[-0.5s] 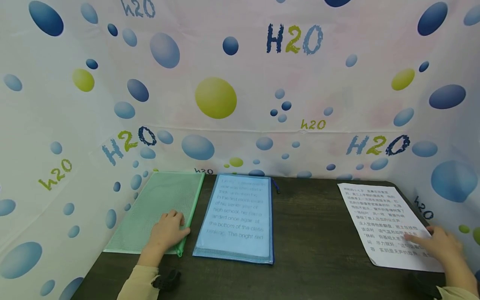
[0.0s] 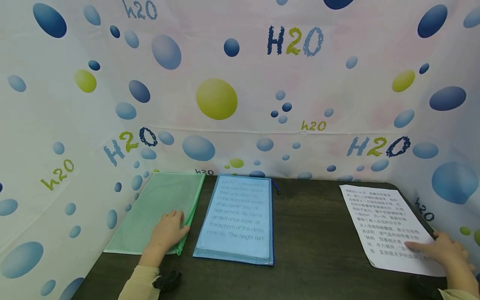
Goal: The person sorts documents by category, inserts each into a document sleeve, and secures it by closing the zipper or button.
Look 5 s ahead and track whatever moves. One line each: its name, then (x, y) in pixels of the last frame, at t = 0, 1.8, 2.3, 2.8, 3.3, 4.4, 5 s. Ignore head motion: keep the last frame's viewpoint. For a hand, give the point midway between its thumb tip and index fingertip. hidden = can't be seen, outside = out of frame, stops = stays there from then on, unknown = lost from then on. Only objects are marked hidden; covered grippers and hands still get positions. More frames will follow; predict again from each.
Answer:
white sheet with Chinese text: (388, 227) hidden hidden (364, 207) (339, 210) (298, 198) (282, 199)
green mesh zipper document sleeve: (161, 211) (162, 210) (190, 202) (210, 195) stops
left hand: (183, 226) (182, 221) (206, 213) (226, 206) stops

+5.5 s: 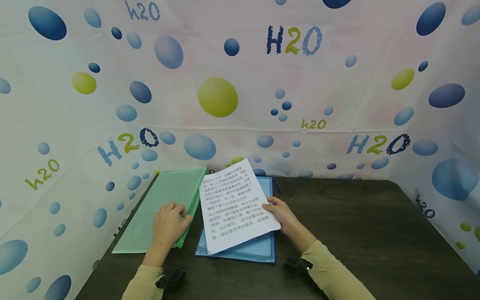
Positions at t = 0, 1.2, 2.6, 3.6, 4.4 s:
white sheet with Chinese text: (235, 207) (222, 205) (220, 203) (217, 203) (208, 206)
right hand: (261, 205) (248, 208) (247, 204) (242, 206) (233, 209)

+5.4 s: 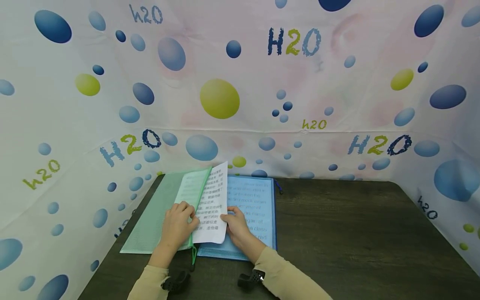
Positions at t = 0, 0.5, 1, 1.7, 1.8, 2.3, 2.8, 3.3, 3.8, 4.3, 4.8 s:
white sheet with Chinese text: (197, 208) (192, 207) (191, 205) (188, 210) (187, 210) (180, 210) (175, 209) stops
right hand: (221, 213) (214, 213) (214, 209) (214, 214) (212, 214) (207, 215) (201, 214) (196, 212) (196, 210) (205, 214) (195, 231)

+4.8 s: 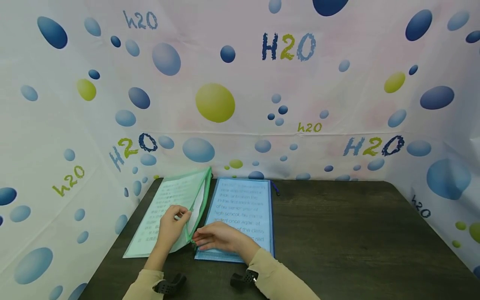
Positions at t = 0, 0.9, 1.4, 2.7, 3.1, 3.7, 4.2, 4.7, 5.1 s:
left hand: (189, 214) (180, 213) (164, 231) (180, 242) (181, 243) (179, 245) (178, 246) stops
right hand: (193, 235) (190, 243) (188, 242) (193, 239) (194, 235) (193, 230) (193, 225) (196, 220) (196, 216)

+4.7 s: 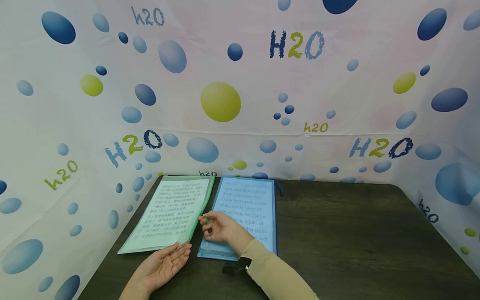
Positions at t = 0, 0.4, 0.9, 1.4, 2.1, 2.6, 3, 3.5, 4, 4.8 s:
right hand: (199, 218) (199, 214) (201, 208) (204, 202) (207, 190) (209, 184) (209, 182) (212, 178) (212, 176) (217, 172)

